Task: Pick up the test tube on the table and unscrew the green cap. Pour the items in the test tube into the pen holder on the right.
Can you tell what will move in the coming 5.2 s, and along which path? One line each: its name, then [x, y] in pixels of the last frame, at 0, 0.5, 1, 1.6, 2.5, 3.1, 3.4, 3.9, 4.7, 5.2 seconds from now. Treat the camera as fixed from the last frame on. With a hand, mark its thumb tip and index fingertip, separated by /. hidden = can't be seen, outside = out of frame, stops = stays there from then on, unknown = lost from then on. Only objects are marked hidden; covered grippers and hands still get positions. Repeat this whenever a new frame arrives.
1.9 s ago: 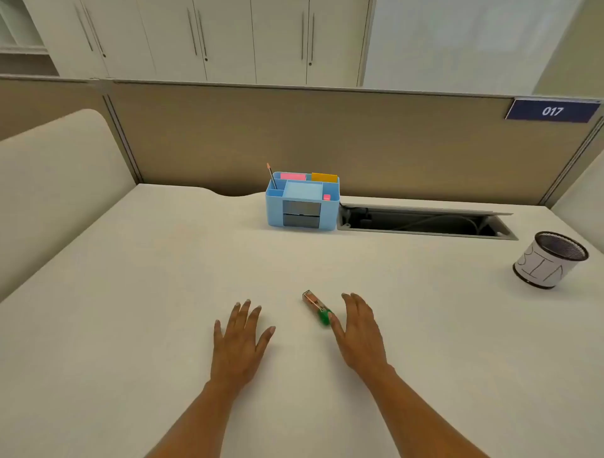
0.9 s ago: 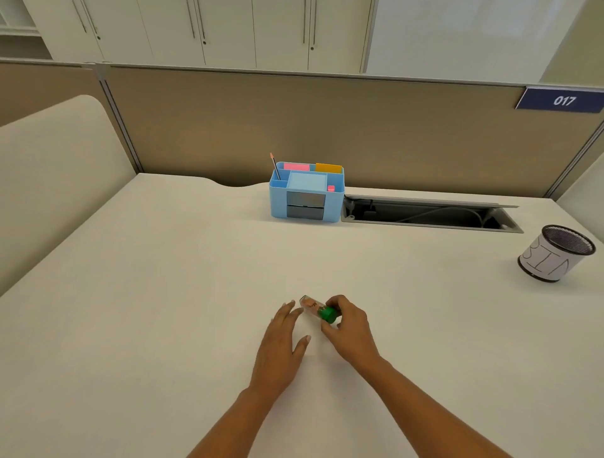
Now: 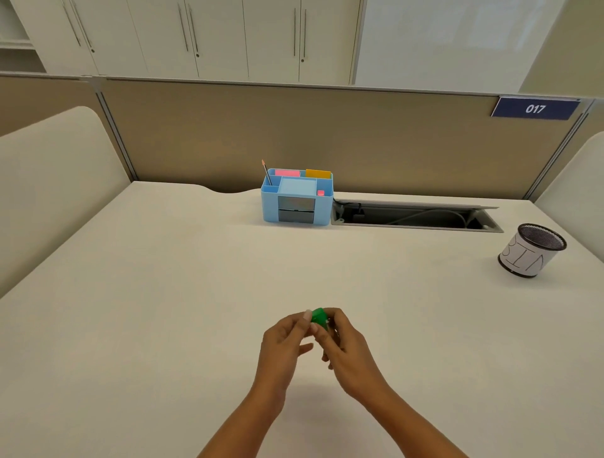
clear test tube: [328, 330] hidden hidden hidden [310, 313] [309, 318] [316, 319] [325, 320] [402, 311] [533, 270]
green cap: [319, 317] [323, 324] [318, 323] [320, 322] [305, 304] [296, 299] [296, 303] [305, 316] [378, 305] [481, 282]
left hand: [310, 314]/[322, 317] [319, 309]/[327, 309] [316, 306]/[328, 311] [318, 304]/[330, 305] [302, 290]/[307, 289] [291, 290]/[303, 293] [292, 296]/[302, 298] [308, 319]/[309, 309] [391, 313]/[383, 298] [491, 289]/[480, 277]
right hand: [310, 321]/[311, 317] [311, 317]/[314, 323] [308, 319]/[314, 330] [312, 319]/[309, 319] [302, 322]/[297, 295] [300, 326]/[304, 303] [306, 325]/[311, 306] [315, 322]/[322, 307] [394, 312]/[400, 299] [525, 273]/[531, 260]

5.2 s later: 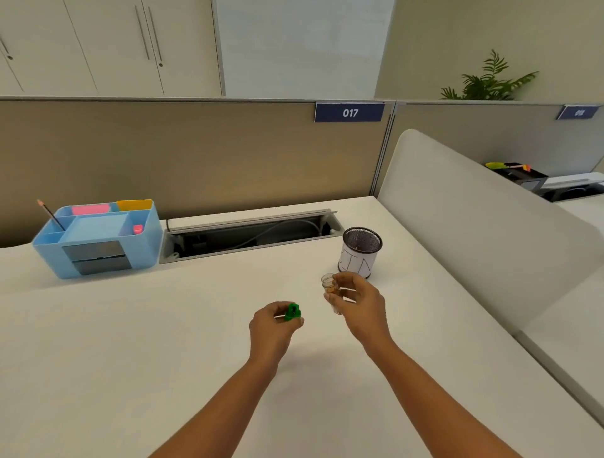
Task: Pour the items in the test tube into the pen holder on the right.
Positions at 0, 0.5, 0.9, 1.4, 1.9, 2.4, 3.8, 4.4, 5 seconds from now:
clear test tube: [331, 290] [374, 243] [363, 235] [367, 226] [360, 225] [362, 220] [360, 217] [363, 219] [357, 219]
green cap: [293, 312] [336, 272] [339, 254] [339, 243] [341, 235] [345, 232] [349, 220] [353, 218] [341, 217]
left hand: [301, 318]/[294, 303] [345, 276]/[337, 268] [347, 254]/[337, 249] [343, 241]/[345, 241] [353, 225]/[358, 233] [351, 216]/[352, 223] [369, 216]/[353, 215] [367, 217]/[356, 216] [357, 214]/[350, 217]
right hand: [325, 294]/[331, 278] [369, 243]/[368, 231] [371, 234]/[363, 223] [365, 223]/[364, 209] [364, 221]/[365, 227] [366, 220]/[362, 221] [362, 224]/[366, 213] [364, 224]/[367, 194] [373, 224]/[380, 207]

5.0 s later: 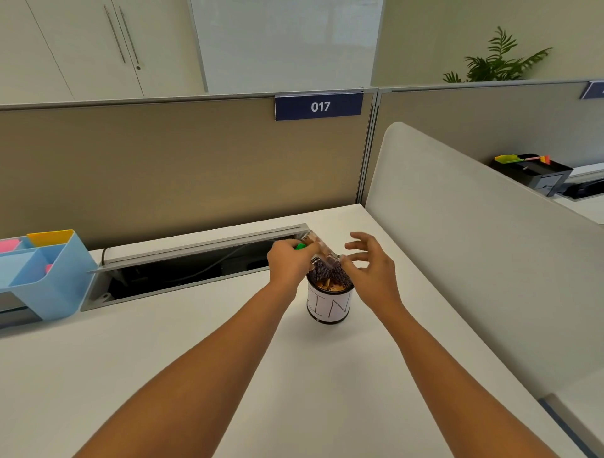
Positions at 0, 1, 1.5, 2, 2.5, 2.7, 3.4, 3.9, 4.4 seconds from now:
green cap: [300, 246] hidden hidden hidden [294, 245] [296, 246] [313, 254] [303, 249] hidden
left hand: [320, 243]/[313, 245] [325, 241]/[323, 251] [312, 235]/[311, 247] [319, 237]/[318, 248] [315, 242]/[311, 250] [316, 243]/[310, 248] [333, 252]/[320, 248] [324, 245]/[317, 251] [320, 239]/[318, 251]
right hand: [341, 255]/[351, 231] [330, 255]/[329, 248] [343, 258]/[338, 249] [327, 272]/[323, 248] [340, 273]/[326, 252] [345, 272]/[333, 258] [344, 261]/[337, 226] [346, 264]/[344, 239] [342, 272]/[332, 250]

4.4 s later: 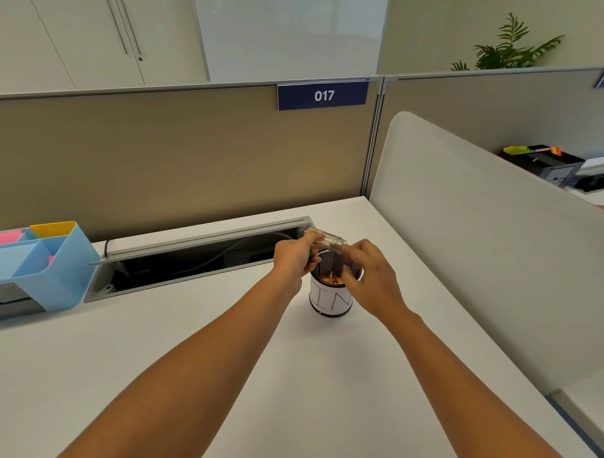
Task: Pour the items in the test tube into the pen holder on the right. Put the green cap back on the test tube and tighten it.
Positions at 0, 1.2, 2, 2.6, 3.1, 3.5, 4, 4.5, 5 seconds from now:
clear test tube: [327, 240] [323, 245] [330, 249] [340, 252] [336, 254] [338, 251] [333, 249] [300, 260] [145, 322]
green cap: hidden [300, 242] [314, 248] [318, 254] [308, 259] [312, 261] [306, 255] [263, 283] [134, 342]
left hand: [322, 231]/[321, 244] [323, 240]/[319, 247] [335, 248]/[322, 240] [333, 253]/[325, 243] [322, 275]/[316, 248] [329, 278]/[323, 231] [315, 262]/[306, 237] [281, 288]/[266, 275] [155, 349]/[126, 306]
right hand: [346, 265]/[335, 243] [359, 266]/[334, 254] [357, 254]/[337, 223] [331, 251]/[329, 232] [353, 238]/[351, 229] [350, 237]/[348, 227] [343, 235]/[342, 215] [322, 247]/[319, 236] [167, 298]/[163, 281]

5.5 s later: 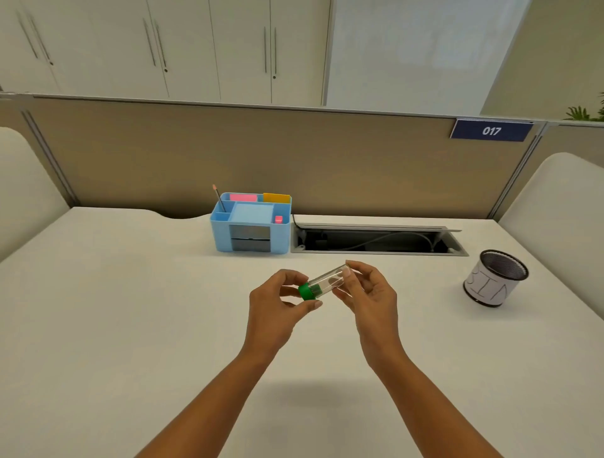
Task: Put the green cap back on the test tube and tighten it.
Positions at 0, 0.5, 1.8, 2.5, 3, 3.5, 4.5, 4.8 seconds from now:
clear test tube: [328, 281] [247, 324] [198, 350] [184, 331] [182, 330] [185, 330] [189, 335] [182, 323]
green cap: [308, 291] [228, 307] [219, 330] [220, 320] [214, 323] [213, 325] [214, 331] [212, 310]
left hand: [323, 301]/[309, 278] [232, 318]/[234, 294] [201, 332]/[200, 329] [203, 332]/[198, 314] [197, 323]/[201, 314] [200, 326]/[202, 309] [206, 330]/[210, 315] [200, 318]/[203, 301]
right hand: [347, 270]/[345, 260] [253, 332]/[261, 331] [218, 323]/[211, 312] [225, 313]/[212, 306] [220, 319]/[211, 308] [218, 323]/[212, 313] [216, 326]/[213, 322] [209, 318]/[212, 289]

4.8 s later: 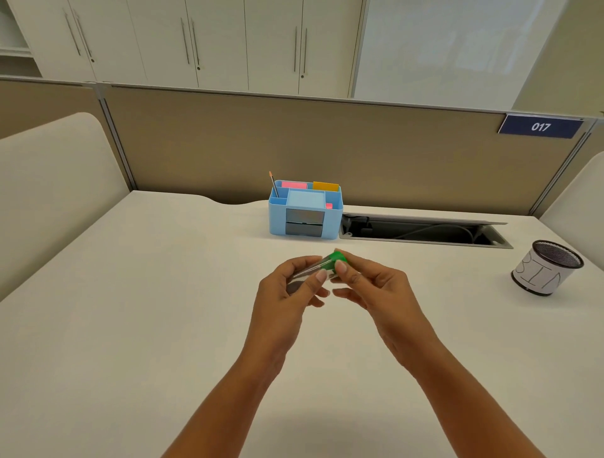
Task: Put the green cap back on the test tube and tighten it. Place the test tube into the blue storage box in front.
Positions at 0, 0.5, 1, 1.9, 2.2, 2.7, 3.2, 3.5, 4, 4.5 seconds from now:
clear test tube: [308, 273] [321, 279] [325, 283] [316, 293] [305, 286] [307, 286] [308, 225] [308, 196] stops
green cap: [336, 262] [338, 252] [338, 255] [321, 265] [303, 261] [303, 263] [300, 210] [300, 188] [296, 192] [295, 194]
left hand: [324, 269]/[325, 255] [308, 269]/[334, 255] [318, 271]/[341, 261] [317, 278]/[329, 271] [302, 276]/[305, 263] [300, 276]/[305, 270] [288, 267]/[281, 261] [279, 269]/[272, 255] [279, 263]/[270, 249] [278, 262]/[270, 250]
right hand: [341, 265]/[328, 247] [297, 307]/[332, 238] [301, 310]/[329, 249] [301, 318]/[317, 251] [296, 305]/[318, 252] [303, 291]/[307, 268] [304, 229]/[311, 213] [307, 201]/[310, 191] [305, 197]/[305, 191] [306, 201]/[305, 192]

